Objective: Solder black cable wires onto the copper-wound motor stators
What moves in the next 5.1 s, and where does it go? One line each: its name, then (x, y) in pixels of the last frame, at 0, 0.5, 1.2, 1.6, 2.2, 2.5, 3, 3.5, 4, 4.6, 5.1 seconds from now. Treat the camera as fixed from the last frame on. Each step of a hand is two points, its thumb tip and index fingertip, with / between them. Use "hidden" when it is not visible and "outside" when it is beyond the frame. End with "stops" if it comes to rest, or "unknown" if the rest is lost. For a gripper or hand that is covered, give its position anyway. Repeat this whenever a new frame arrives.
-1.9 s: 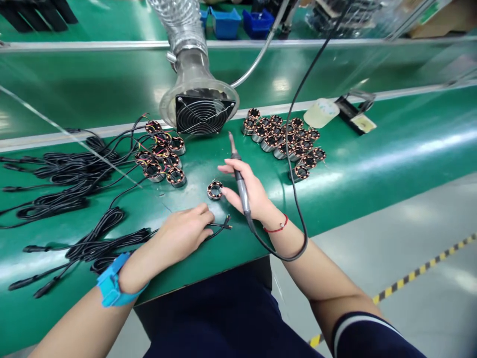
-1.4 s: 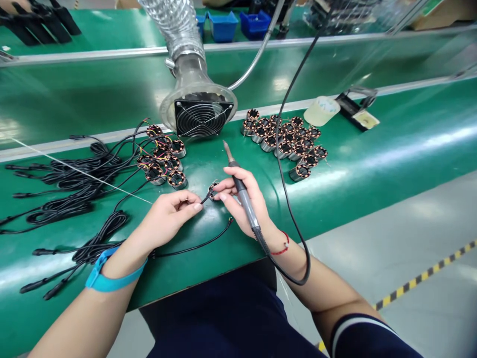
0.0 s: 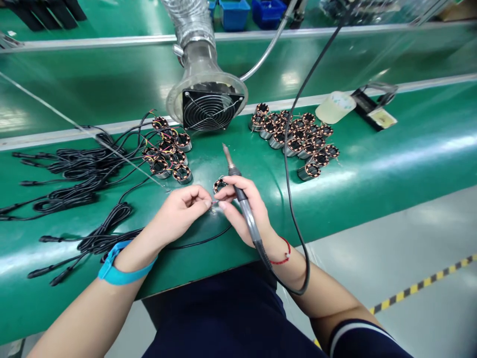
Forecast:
soldering iron: (243, 201) (274, 228) (272, 227) (271, 225) (253, 209) (231, 193) (231, 194) (237, 194) (244, 188) (230, 194) (287, 233)
left hand: (212, 201)/(208, 208) (205, 190)/(207, 194) (204, 188)/(207, 192) (205, 188)/(208, 193) (206, 188)/(208, 192) (206, 188)/(208, 192) (205, 188)/(203, 191) (207, 193)/(208, 196) (202, 191)/(204, 195) (209, 196)/(213, 199) (209, 195)/(212, 199)
right hand: (222, 203)/(224, 179) (243, 216)/(245, 201) (242, 217)/(243, 203) (245, 216)/(248, 201) (230, 199)/(222, 183) (221, 189)/(208, 172) (220, 193)/(210, 179) (219, 193)/(214, 172) (232, 190)/(222, 165) (220, 203)/(211, 177) (255, 222)/(253, 209)

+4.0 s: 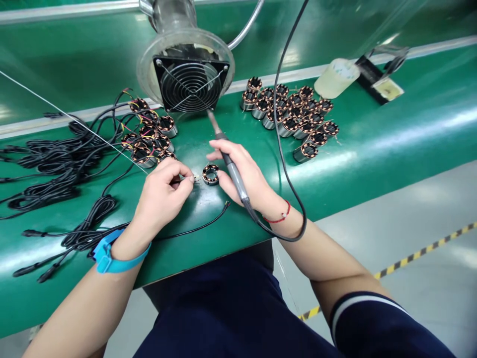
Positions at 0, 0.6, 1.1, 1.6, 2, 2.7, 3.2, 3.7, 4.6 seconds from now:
soldering iron: (233, 172) (218, 179) (279, 216) (279, 217) (278, 217) (231, 179) (230, 182) (239, 179) (234, 169)
bundled black cable: (93, 236) (99, 237) (106, 234) (113, 230) (114, 231) (103, 234) (98, 236) stops
left hand: (189, 177)/(192, 182) (197, 183)/(202, 186) (197, 182)/(201, 185) (197, 180)/(200, 184) (197, 179)/(200, 184) (198, 177)/(202, 182) stops
right hand: (221, 175)/(208, 147) (209, 189)/(197, 161) (245, 207)/(242, 193) (243, 207)/(241, 194) (244, 207)/(244, 191) (220, 176)/(202, 157) (211, 177)/(201, 156) (219, 170)/(210, 147) (207, 169)/(202, 148)

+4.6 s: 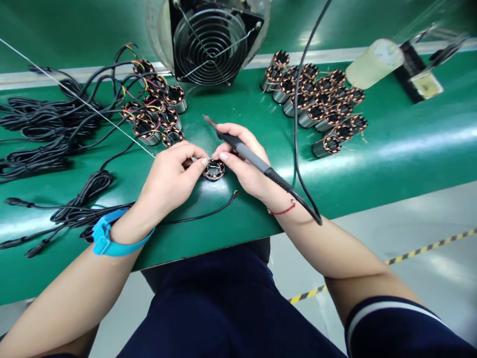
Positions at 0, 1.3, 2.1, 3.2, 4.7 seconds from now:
soldering iron: (250, 156) (306, 196) (267, 172) (244, 167) (229, 174)
copper-wound motor stator: (214, 169) (214, 169) (214, 169) (214, 169) (210, 182)
left hand: (205, 160)/(209, 164) (206, 159)/(210, 165) (206, 159)/(209, 164) (205, 163)/(206, 164) (198, 169)/(196, 173)
right hand: (220, 153)/(216, 127) (261, 181)/(258, 172) (235, 161)/(227, 134) (225, 166)/(216, 135) (212, 170)/(204, 150)

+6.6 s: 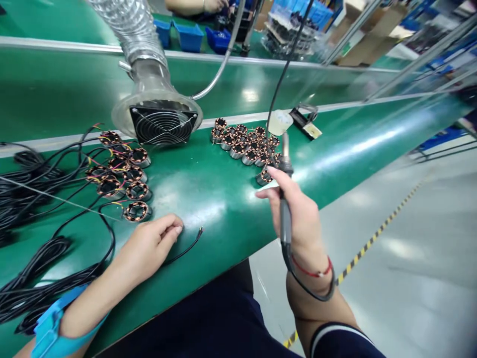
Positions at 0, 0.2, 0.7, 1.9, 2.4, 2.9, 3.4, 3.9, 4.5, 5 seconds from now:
soldering iron: (285, 199) (278, 183) (200, 219) (219, 211) (216, 211) (225, 203) (215, 203) (212, 201) (205, 214) (220, 206)
copper-wound motor stator: (265, 176) (266, 177) (189, 216) (193, 215) (193, 215) (193, 215) (192, 215) (191, 217) (190, 218) (194, 214)
bundled black cable: (45, 314) (45, 314) (45, 314) (45, 314) (45, 314) (45, 314) (45, 314) (45, 314) (45, 314) (84, 293)
left hand: (180, 227)/(179, 234) (184, 228)/(183, 236) (182, 225)/(180, 221) (189, 223)/(192, 207) (188, 224)/(191, 208) (188, 224)/(192, 207) (188, 224)/(191, 206) (186, 226)/(188, 204) (180, 222)/(176, 233) (191, 246)/(188, 242)
right hand: (265, 192)/(261, 171) (268, 184)/(267, 169) (193, 221)/(184, 212) (204, 214)/(203, 194) (194, 217)/(193, 195) (204, 206)/(204, 184) (192, 207)/(192, 185) (193, 207)/(194, 184) (187, 228)/(187, 201) (199, 217)/(207, 186)

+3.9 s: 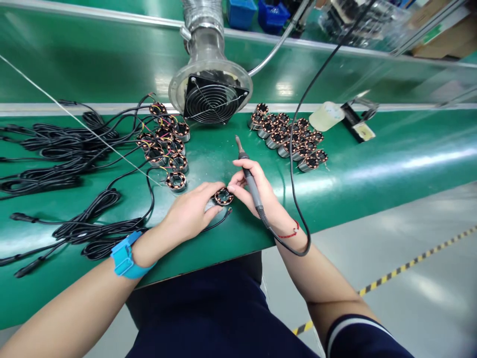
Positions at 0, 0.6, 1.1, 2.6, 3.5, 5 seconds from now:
soldering iron: (251, 184) (240, 196) (257, 191) (254, 211) (284, 244) (268, 207)
bundled black cable: (103, 248) (103, 248) (128, 241) (100, 251) stops
left hand: (218, 204)/(222, 185) (217, 199)/(210, 209) (220, 224)/(217, 221) (221, 202)/(215, 210) (217, 194)/(215, 201) (218, 193)/(218, 198)
right hand: (231, 187)/(235, 164) (219, 207)/(225, 180) (234, 198)/(248, 169) (235, 207)/(242, 185) (252, 233)/(257, 221) (243, 199)/(240, 180)

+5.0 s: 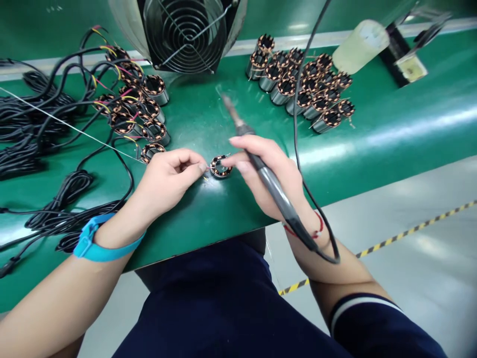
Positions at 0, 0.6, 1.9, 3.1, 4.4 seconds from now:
soldering iron: (268, 179) (236, 168) (246, 167) (308, 215) (249, 182)
copper-wound motor stator: (221, 167) (218, 162) (219, 163) (210, 171) (210, 171)
bundled black cable: (69, 243) (63, 243) (65, 244) (85, 237) (84, 240)
left hand: (205, 166)/(207, 172) (197, 161)/(194, 161) (195, 167)/(199, 172) (204, 170)/(206, 176) (204, 168)/(206, 174)
right hand: (235, 171)/(227, 143) (215, 169)/(206, 138) (224, 170)/(217, 139) (268, 200)/(266, 187) (227, 177)/(219, 146)

